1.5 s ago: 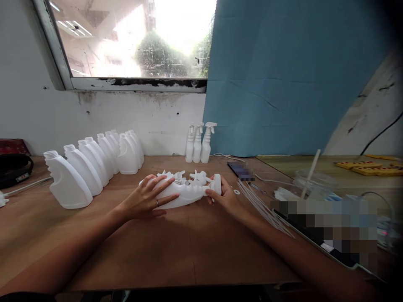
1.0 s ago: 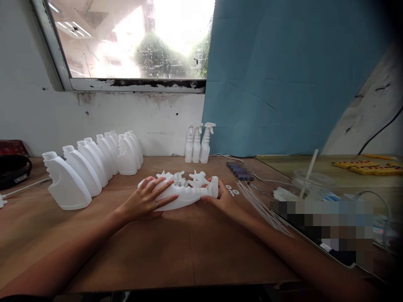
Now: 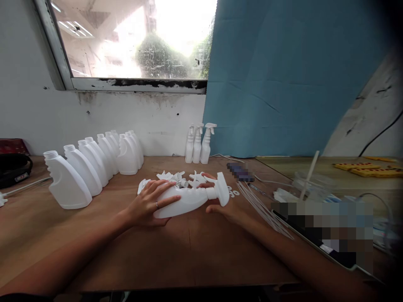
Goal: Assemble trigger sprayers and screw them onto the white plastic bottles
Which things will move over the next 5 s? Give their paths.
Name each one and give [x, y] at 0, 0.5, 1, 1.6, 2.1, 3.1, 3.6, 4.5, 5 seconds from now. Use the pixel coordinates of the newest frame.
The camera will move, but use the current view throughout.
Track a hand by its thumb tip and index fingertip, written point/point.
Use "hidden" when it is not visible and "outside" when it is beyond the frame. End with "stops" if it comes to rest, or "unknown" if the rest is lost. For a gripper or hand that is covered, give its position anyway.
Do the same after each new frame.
white plastic bottle: [179, 201] [183, 206] [192, 218] [174, 150] [181, 151] stops
white trigger sprayer: [221, 190] [225, 191] [237, 173] [163, 125] [182, 127] stops
white trigger sprayer: hidden hidden hidden [190, 194] [190, 194] [191, 194] [199, 208] [197, 206] [195, 207]
left hand: [167, 213]/[180, 198] [171, 217]/[183, 200] [181, 210]/[191, 191] [176, 149]/[172, 147] [183, 150]/[179, 148] [186, 204]/[193, 195] [194, 215]/[201, 207] [191, 207]/[195, 197] [192, 214]/[194, 205]
right hand: [207, 213]/[201, 177] [206, 202]/[204, 185] [225, 189]/[214, 165] [220, 198]/[213, 194] [221, 204]/[212, 196] [219, 193]/[213, 191] [215, 192]/[211, 188] [199, 212]/[195, 200] [198, 211]/[194, 206]

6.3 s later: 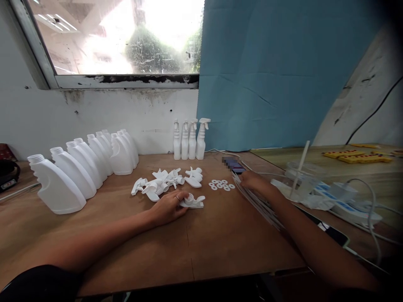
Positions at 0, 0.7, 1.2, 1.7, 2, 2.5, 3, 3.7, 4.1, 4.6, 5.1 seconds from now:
white trigger sprayer: [193, 202] [194, 203] [193, 202] [193, 204] [193, 204] [192, 204] [189, 205] [220, 167] [224, 163] [242, 157] [228, 163]
white plastic bottle: [121, 158] [121, 158] [121, 158] [121, 158] [121, 158] [121, 158] [121, 158] [123, 158] [117, 157] [146, 149] [165, 163]
thin translucent dip tube: hidden [237, 163] [220, 163] [204, 170] [203, 169] [190, 176] [187, 176] [206, 156] [193, 150] [207, 146] [204, 162]
left hand: [186, 206]/[189, 199] [187, 209]/[188, 202] [187, 209]/[191, 199] [188, 210]/[195, 196] [187, 210]/[195, 197] [187, 211]/[193, 197] [188, 209]/[191, 198] [132, 138]/[122, 133] [135, 151]/[118, 138] [153, 159]/[157, 139] [172, 177]/[179, 155]
right hand: [243, 185]/[243, 186] [238, 158]/[233, 150] [207, 176]/[201, 180] [198, 183]/[195, 189] [198, 181]/[195, 188] [188, 193]/[194, 198] [189, 199]/[190, 198] [221, 163]/[221, 163] [222, 165]/[225, 161] [239, 158]/[243, 156] [224, 166]/[229, 160]

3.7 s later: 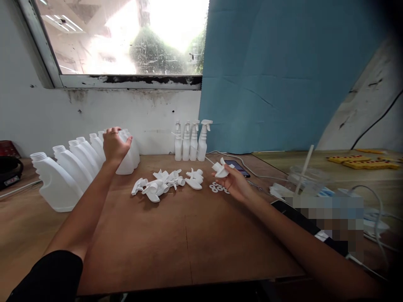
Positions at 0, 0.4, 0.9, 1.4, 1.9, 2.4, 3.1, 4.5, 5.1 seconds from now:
white trigger sprayer: [220, 169] [225, 165] [243, 160] [228, 166] [220, 175] [219, 177] [219, 177] [229, 175] [229, 169]
white plastic bottle: [124, 158] [118, 156] [147, 150] [165, 164] [177, 178] [177, 179] [177, 180] [187, 191] [184, 205]
thin translucent dip tube: [207, 158] [194, 152] [209, 148] [205, 164] hidden hidden hidden hidden hidden
left hand: [133, 138]/[124, 133] [136, 151]/[119, 138] [154, 160]/[158, 139] [172, 178]/[180, 156] [185, 193]/[194, 172] [184, 194]/[194, 173] [184, 194]/[195, 174] [196, 205]/[202, 176] [189, 191]/[195, 188]
right hand: [222, 166]/[222, 166] [223, 168]/[226, 164] [240, 161]/[245, 159] [225, 169]/[230, 162] [211, 182]/[215, 171] [209, 183]/[215, 174] [209, 184]/[214, 174] [214, 182]/[212, 167] [219, 180]/[211, 166]

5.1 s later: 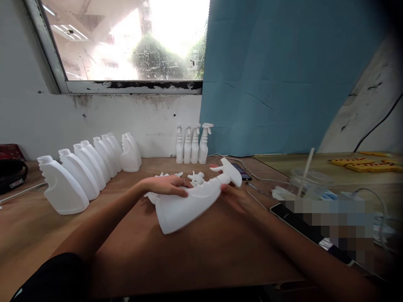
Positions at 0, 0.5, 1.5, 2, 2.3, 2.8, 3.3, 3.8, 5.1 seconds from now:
white trigger sprayer: [230, 172] [167, 113] [170, 125] [171, 130] stops
white plastic bottle: [187, 206] [158, 144] [168, 150] [172, 153] stops
white trigger sprayer: [152, 198] [152, 198] [152, 198] [152, 198] [152, 198] [159, 199] [192, 222] [195, 223] [188, 214]
small white ring washer: hidden hidden hidden hidden hidden [209, 183] [200, 197] [196, 201] hidden
left hand: [191, 194]/[197, 191] [161, 143]/[158, 136] unknown
right hand: [220, 182]/[213, 168] [212, 197]/[211, 196] [213, 201]/[211, 198] [212, 201]/[209, 194] [210, 191]/[206, 181] [211, 187]/[206, 185] [204, 197]/[200, 197] [201, 201]/[198, 202] [193, 219]/[189, 215]

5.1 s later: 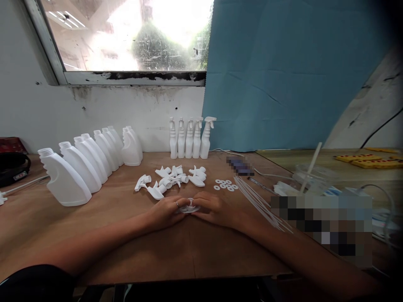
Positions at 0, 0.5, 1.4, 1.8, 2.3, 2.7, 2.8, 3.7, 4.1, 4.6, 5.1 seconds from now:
white trigger sprayer: [189, 207] [190, 206] [189, 205] [189, 205] [190, 205] [189, 205] [189, 205] [187, 206] [188, 205] [232, 162] [246, 151]
thin translucent dip tube: hidden hidden [252, 160] [225, 161] [218, 163] [218, 165] [216, 165] [190, 181] [169, 162] [200, 163] [202, 154]
white plastic bottle: [132, 150] [132, 150] [132, 150] [132, 150] [132, 150] [132, 150] [132, 150] [132, 150] [132, 150] [133, 150] [150, 147]
left hand: [185, 213]/[190, 206] [184, 213]/[190, 202] [184, 212]/[190, 204] [183, 213]/[194, 203] [183, 214]/[193, 198] [184, 214]/[193, 195] [184, 214]/[193, 196] [184, 214]/[192, 200] [191, 209]/[190, 199] [143, 140]/[131, 131] [152, 154]/[148, 138]
right hand: [195, 212]/[190, 208] [234, 179]/[233, 181] [240, 158]/[238, 151] [209, 182]/[211, 190] [196, 188]/[198, 192] [190, 191]/[193, 196] [190, 192]/[193, 196] [187, 197]/[193, 202] [200, 203]/[186, 196] [221, 169]/[223, 160] [244, 153]/[237, 158]

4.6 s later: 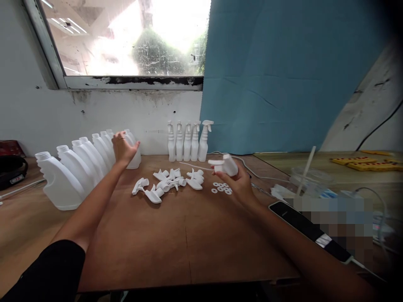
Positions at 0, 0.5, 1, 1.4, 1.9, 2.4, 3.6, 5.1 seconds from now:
white trigger sprayer: [227, 165] [241, 154] [243, 154] [221, 172] [219, 173] [219, 175] [221, 176] [238, 167]
thin translucent dip tube: [196, 166] [199, 157] [207, 156] [206, 174] hidden hidden hidden hidden
white plastic bottle: [131, 153] [148, 150] [157, 157] [175, 177] [176, 179] [177, 181] [178, 182] [189, 190]
left hand: [141, 143]/[129, 134] [150, 157]/[146, 141] [162, 165]/[167, 147] [181, 190]/[190, 169] [182, 192]/[191, 172] [182, 194]/[191, 174] [182, 195]/[193, 175] [191, 186]/[196, 168]
right hand: [217, 172]/[220, 163] [240, 156]/[233, 161] [236, 157]/[235, 159] [211, 178]/[213, 170] [209, 180]/[210, 172] [209, 180]/[212, 172] [210, 182]/[214, 175] [222, 179]/[218, 160]

